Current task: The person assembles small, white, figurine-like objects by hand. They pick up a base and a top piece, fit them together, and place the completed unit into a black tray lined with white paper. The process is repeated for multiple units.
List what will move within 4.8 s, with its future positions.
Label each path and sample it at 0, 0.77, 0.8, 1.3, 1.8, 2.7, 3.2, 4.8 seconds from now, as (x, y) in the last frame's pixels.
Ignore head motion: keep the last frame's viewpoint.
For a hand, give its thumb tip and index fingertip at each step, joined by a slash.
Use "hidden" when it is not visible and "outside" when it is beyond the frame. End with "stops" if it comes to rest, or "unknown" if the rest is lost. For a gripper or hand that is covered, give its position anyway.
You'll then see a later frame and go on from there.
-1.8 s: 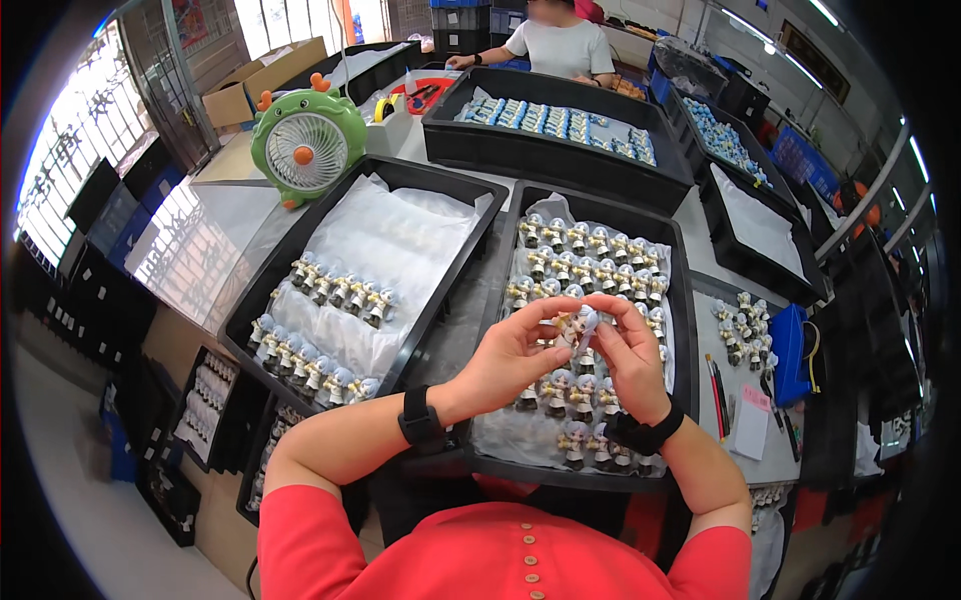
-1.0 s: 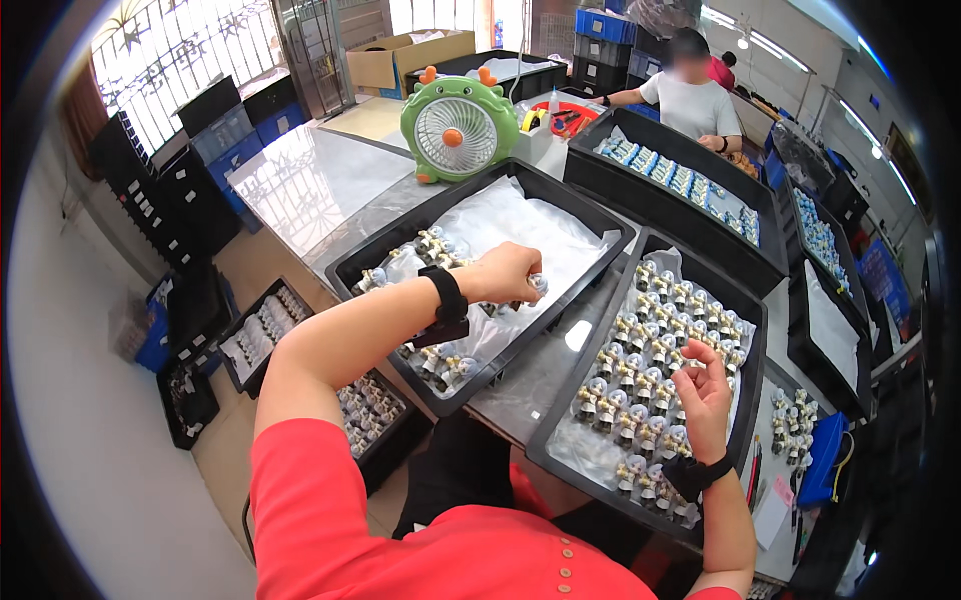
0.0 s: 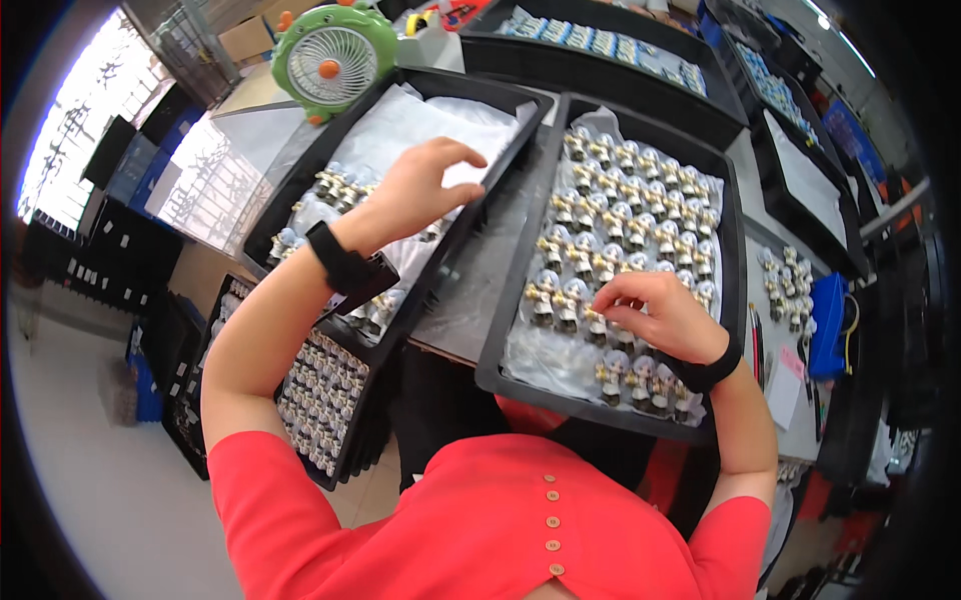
white and gold figurine: (611, 375) (611, 375) (611, 375) (611, 311) (625, 232) (619, 246) stops
left hand: (476, 193)/(482, 165) (621, 267)/(628, 252) (620, 267)/(627, 251) (612, 256)/(622, 243) (607, 248)/(613, 210) (606, 244)/(613, 224) (601, 240)/(614, 223) (614, 245)/(633, 239)
right hand: (613, 315)/(605, 306) (618, 342)/(607, 320) (615, 346)/(605, 320) (609, 332)/(608, 295) (626, 250)/(630, 209) (642, 232)/(625, 223) (644, 232)/(626, 224) (595, 289)/(627, 216)

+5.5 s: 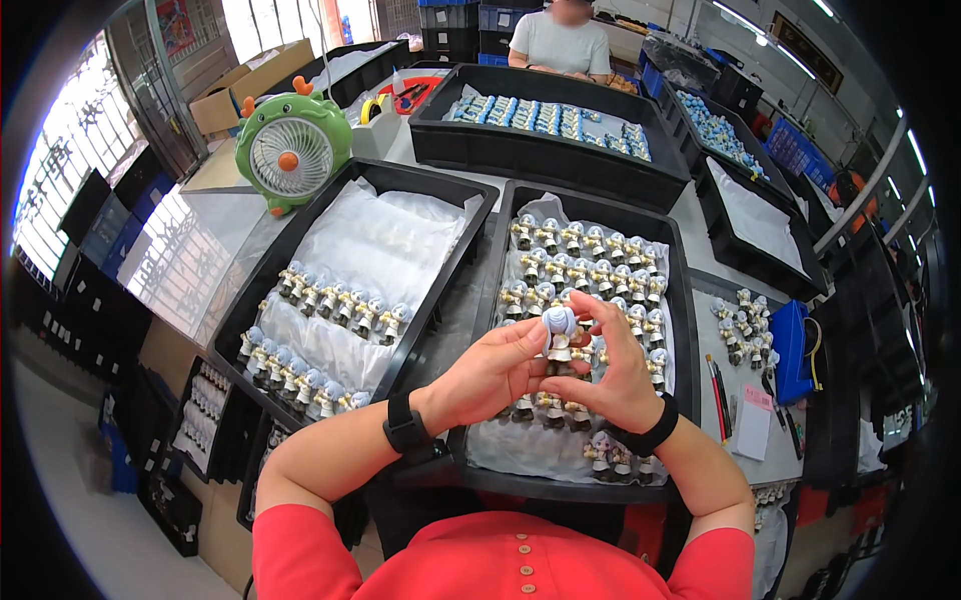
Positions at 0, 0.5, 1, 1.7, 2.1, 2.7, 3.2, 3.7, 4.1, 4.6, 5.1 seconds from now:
white and gold figurine: (559, 331) (555, 325) (548, 323) (545, 337) (552, 333) (531, 307) (539, 314) stops
black craft knife: (721, 397) (721, 397) (721, 397) (710, 388) (774, 314) (582, 339) (572, 355) stops
left hand: (544, 325)/(577, 319) (533, 319)/(570, 309) (528, 322)/(556, 303) (529, 328)/(555, 322) (536, 317)/(565, 311) (509, 294)/(542, 275) (524, 301)/(553, 279) stops
right hand: (548, 387)/(575, 298) (560, 372)/(568, 346) (574, 368)/(584, 354) (705, 397)/(714, 388) (763, 309)/(759, 294) (577, 352)/(563, 318) (566, 368)/(554, 325) stops

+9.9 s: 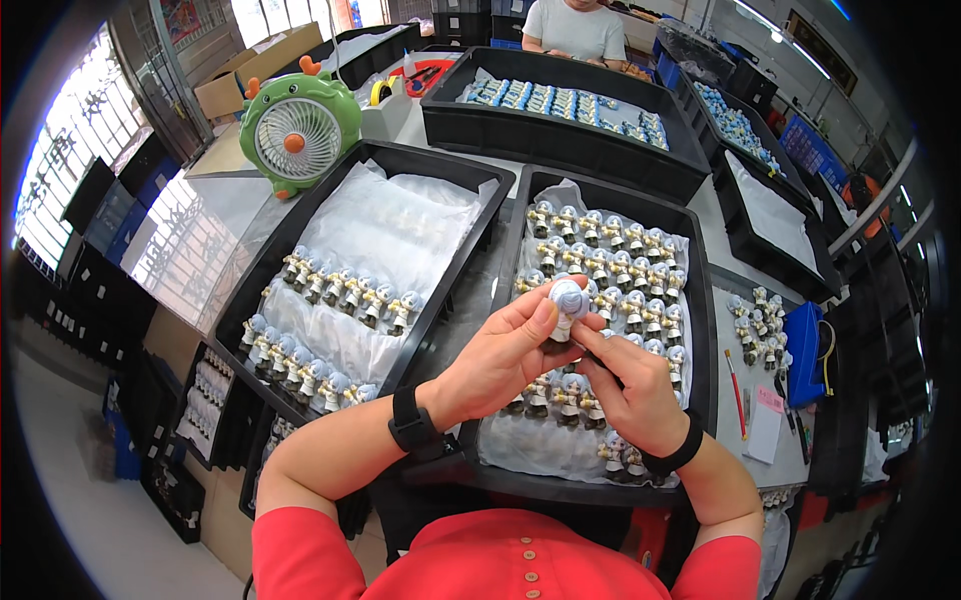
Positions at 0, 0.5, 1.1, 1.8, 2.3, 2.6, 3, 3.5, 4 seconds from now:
white and gold figurine: (562, 308) (560, 306) (550, 310) (551, 317) (552, 318) (551, 318) (547, 317) (543, 315) (529, 309)
black craft knife: (595, 358) (591, 363) (600, 358) (593, 361) (593, 361) (592, 361) (696, 300) (710, 397) (692, 384)
right hand: (588, 367)/(575, 324) (586, 375)/(571, 336) (592, 364)/(581, 314) (589, 367)/(579, 313) (588, 368)/(579, 315) (587, 368)/(578, 319) (696, 314)/(692, 269) (728, 364)/(735, 345) (761, 401)/(759, 395)

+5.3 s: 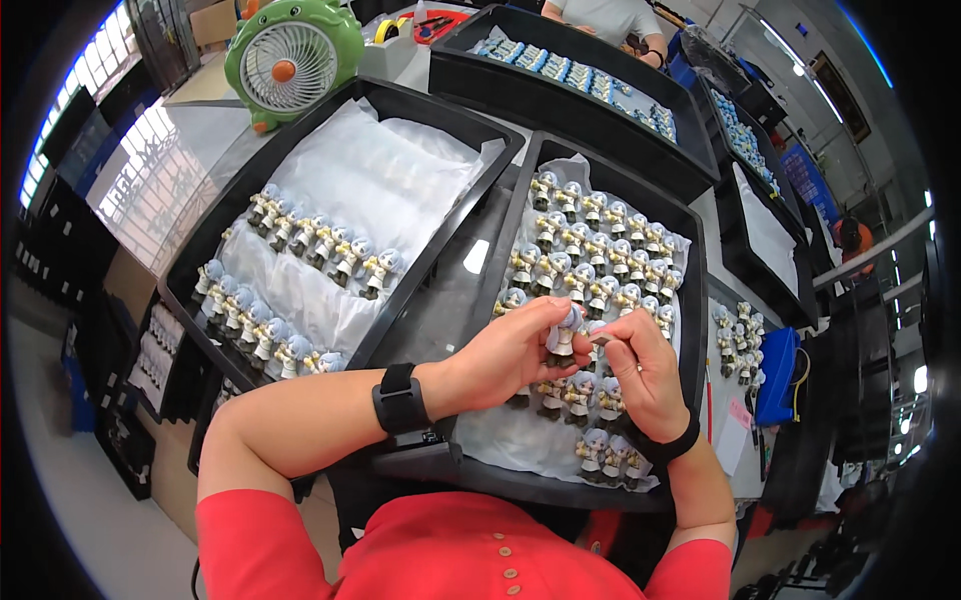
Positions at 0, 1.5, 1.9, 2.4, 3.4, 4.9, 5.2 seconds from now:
small gray sandpaper piece: (599, 339) (582, 355) (575, 355) (572, 361) (581, 354) (576, 352) (589, 347)
left hand: (561, 302)/(585, 315) (570, 310)/(584, 318) (574, 310)/(591, 322) (577, 320)/(592, 326) stops
right hand: (607, 344)/(605, 333) (595, 358)/(599, 347) (584, 366)/(588, 358) (583, 369)/(587, 363) (590, 366)/(595, 360) (591, 361)/(595, 355) (598, 356)/(600, 351)

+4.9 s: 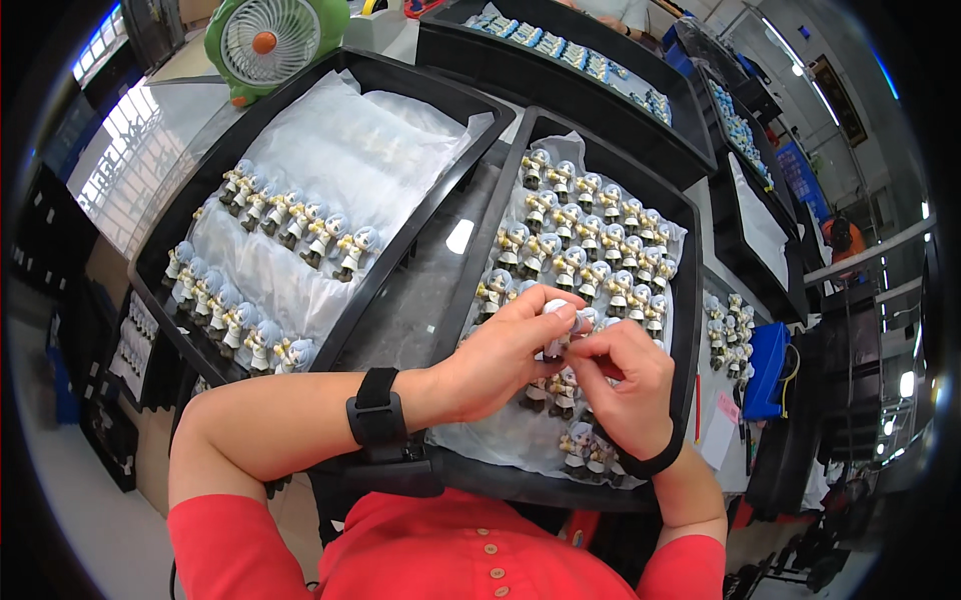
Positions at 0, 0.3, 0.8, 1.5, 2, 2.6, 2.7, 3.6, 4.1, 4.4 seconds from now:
white and gold figurine: (560, 328) (565, 329) (563, 337) (563, 331) (556, 331) (565, 341) (559, 334) (570, 296) (572, 303) (578, 303)
small gray sandpaper piece: (568, 345) (581, 339) (713, 303) (605, 346) (568, 341) (623, 310) hidden hidden hidden hidden
left hand: (564, 309)/(582, 306) (569, 312)/(585, 306) (553, 297)/(584, 305) (553, 306)/(589, 292) (551, 306)/(580, 299) (558, 311)/(592, 308) (550, 298)/(587, 298) (543, 266)/(581, 258) (557, 304)/(575, 257) (566, 323)/(582, 254)
right hand: (582, 354)/(587, 349) (590, 350)/(592, 344) (712, 318)/(721, 305) (619, 353)/(626, 325) (579, 346)/(583, 336) (634, 315)/(636, 314) (689, 307)/(692, 304) (565, 320)/(584, 286) (580, 312)/(563, 290) (586, 310)/(567, 291)

